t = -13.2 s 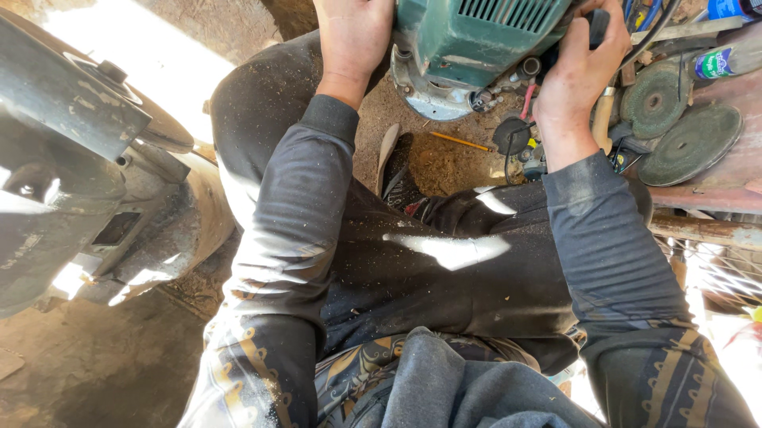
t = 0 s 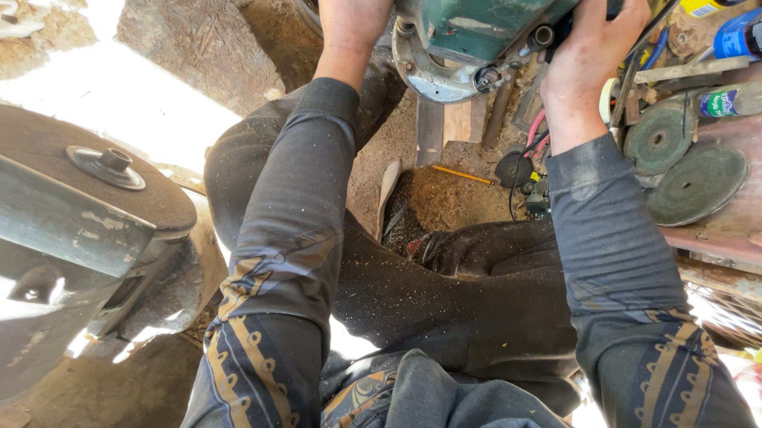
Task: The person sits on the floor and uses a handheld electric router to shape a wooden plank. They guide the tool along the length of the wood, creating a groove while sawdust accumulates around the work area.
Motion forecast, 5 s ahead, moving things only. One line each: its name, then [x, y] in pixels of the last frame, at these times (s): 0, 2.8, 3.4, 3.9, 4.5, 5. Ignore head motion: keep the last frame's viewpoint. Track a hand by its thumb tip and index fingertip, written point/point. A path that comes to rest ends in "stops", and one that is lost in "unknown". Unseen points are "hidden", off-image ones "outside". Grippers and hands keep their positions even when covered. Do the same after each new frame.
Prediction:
green electric router: [472, 24] hidden hidden outside outside outside

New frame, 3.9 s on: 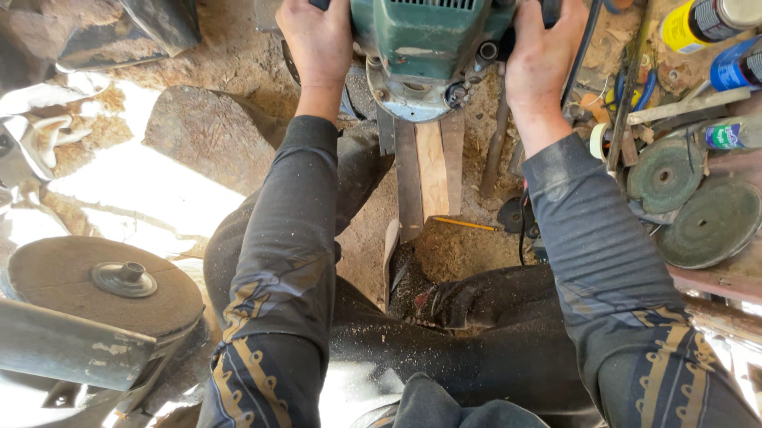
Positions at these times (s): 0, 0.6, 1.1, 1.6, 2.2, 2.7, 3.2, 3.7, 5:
green electric router: [426, 38] [427, 26] [428, 26] [432, 27] [424, 31] [410, 35] [403, 34] [395, 33] [387, 27]
left hand: outside/[331, 1] outside outside outside outside outside outside outside outside
right hand: outside/[532, 4] outside/[528, 4] [531, 2]/[534, 10] [534, 10]/[538, 21] [525, 18]/[531, 30] [513, 25]/[518, 30] [507, 26]/[513, 30] [501, 23]/[505, 31] [491, 25]/[499, 37]

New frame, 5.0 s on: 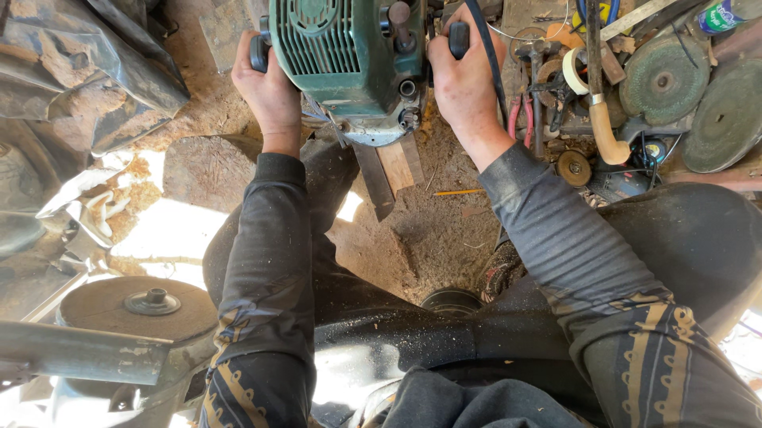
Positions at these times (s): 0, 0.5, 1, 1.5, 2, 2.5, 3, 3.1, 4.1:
right hand: [440, 36]/[450, 45] [438, 38]/[449, 48] [437, 39]/[448, 49] [434, 38]/[444, 50] [432, 40]/[440, 51] [431, 40]/[437, 47] [429, 42]/[436, 48] stops

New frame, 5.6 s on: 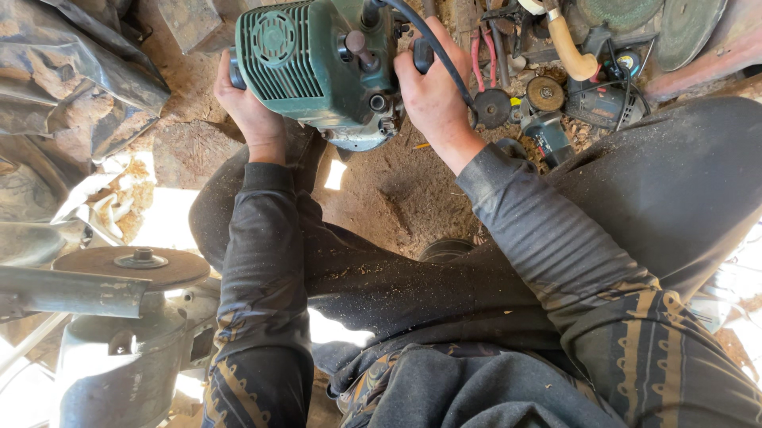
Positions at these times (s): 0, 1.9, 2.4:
green electric router: [318, 74] hidden [323, 90]

